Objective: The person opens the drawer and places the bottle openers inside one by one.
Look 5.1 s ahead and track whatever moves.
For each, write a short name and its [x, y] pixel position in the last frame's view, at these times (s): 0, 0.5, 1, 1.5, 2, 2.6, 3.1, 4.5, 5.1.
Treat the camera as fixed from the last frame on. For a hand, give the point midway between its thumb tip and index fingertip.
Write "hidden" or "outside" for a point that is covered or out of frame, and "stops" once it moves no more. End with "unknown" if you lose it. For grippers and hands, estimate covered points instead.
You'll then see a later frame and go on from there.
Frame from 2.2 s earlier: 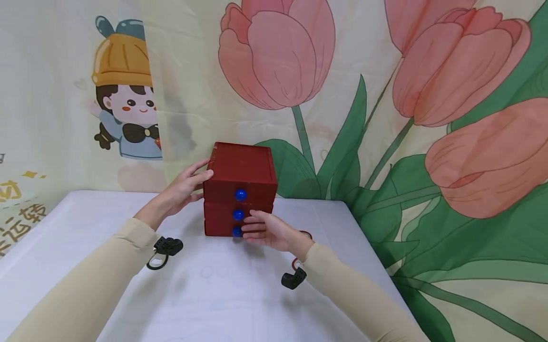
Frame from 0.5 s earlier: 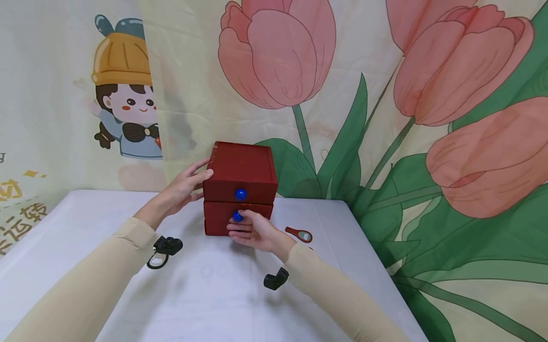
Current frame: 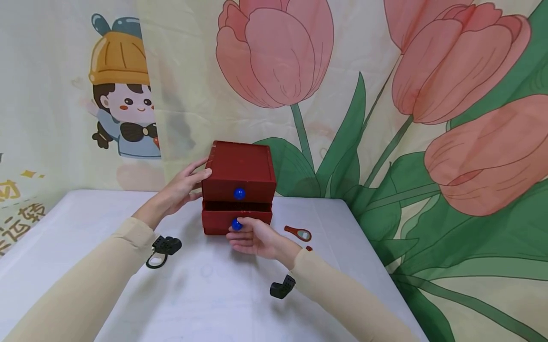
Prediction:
red middle drawer with blue knob: [236, 220] [236, 225] [237, 229] [236, 233] stops
right hand: [231, 226] [230, 235] [230, 244] [230, 253] [229, 258] [229, 262] [247, 263] [303, 248] [299, 262]

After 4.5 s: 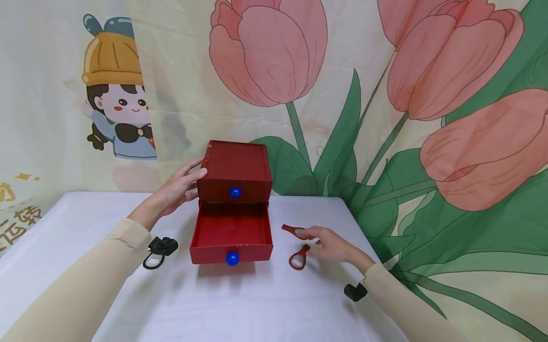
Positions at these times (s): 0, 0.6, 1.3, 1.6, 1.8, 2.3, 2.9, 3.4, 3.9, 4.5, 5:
red bottle opener: [299, 258] [298, 258] [298, 257] [298, 256] [297, 254] [298, 244] [285, 219] [259, 214] [233, 217] [217, 226] [214, 233]
right hand: [301, 247] [297, 260] [293, 263] [292, 262] [292, 260] [293, 249] [279, 225] [254, 217] [229, 223] [211, 230] [208, 235]

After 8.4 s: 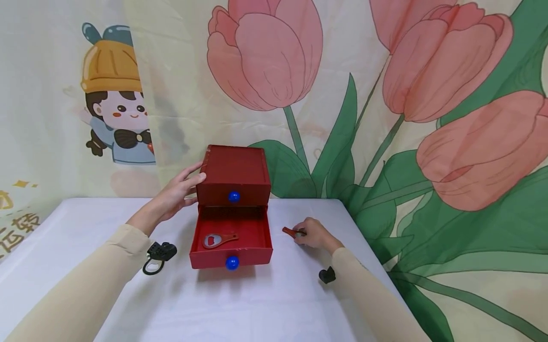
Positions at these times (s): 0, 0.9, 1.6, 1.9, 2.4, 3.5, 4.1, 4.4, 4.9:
red bottle opener: [295, 233] [293, 225] [283, 219] [271, 219] [250, 224] [240, 237] stops
right hand: [292, 237] [291, 230] [279, 223] [266, 223] [246, 227] [235, 240] [236, 238] [246, 227] [283, 222]

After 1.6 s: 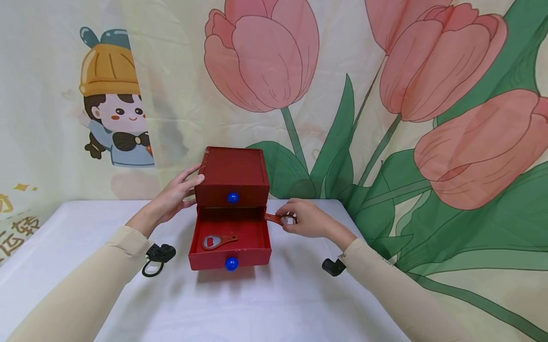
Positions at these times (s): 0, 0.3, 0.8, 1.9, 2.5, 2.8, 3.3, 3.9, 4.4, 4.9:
red bottle opener: [281, 219] [269, 220] [247, 224] [238, 238] stops
right hand: [278, 224] [265, 224] [245, 228] [234, 241] [235, 239] [245, 228] [282, 223] [276, 257] [243, 274] [220, 267]

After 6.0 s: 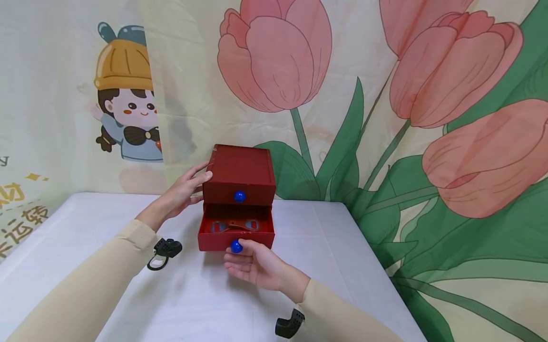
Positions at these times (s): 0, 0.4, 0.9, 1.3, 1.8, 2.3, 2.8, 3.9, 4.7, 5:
red middle drawer with blue knob: [236, 234] [238, 227] [238, 221] [238, 217] [237, 214] stops
right hand: [230, 247] [231, 235] [231, 225] [232, 221] [231, 217] [232, 217] [233, 217] [282, 185] [266, 170] [265, 171]

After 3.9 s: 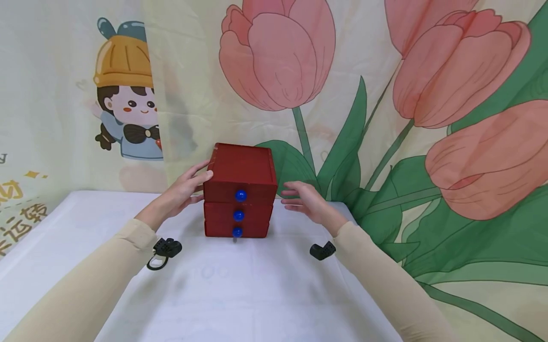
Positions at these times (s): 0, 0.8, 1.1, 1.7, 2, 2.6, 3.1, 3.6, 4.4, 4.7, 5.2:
red bottom drawer with blue knob: [237, 230] [237, 230] [237, 230] [237, 230] [237, 230] [237, 230] [237, 230] [237, 230] [237, 230] [252, 228] [252, 228]
right hand: [283, 185] [267, 170] stops

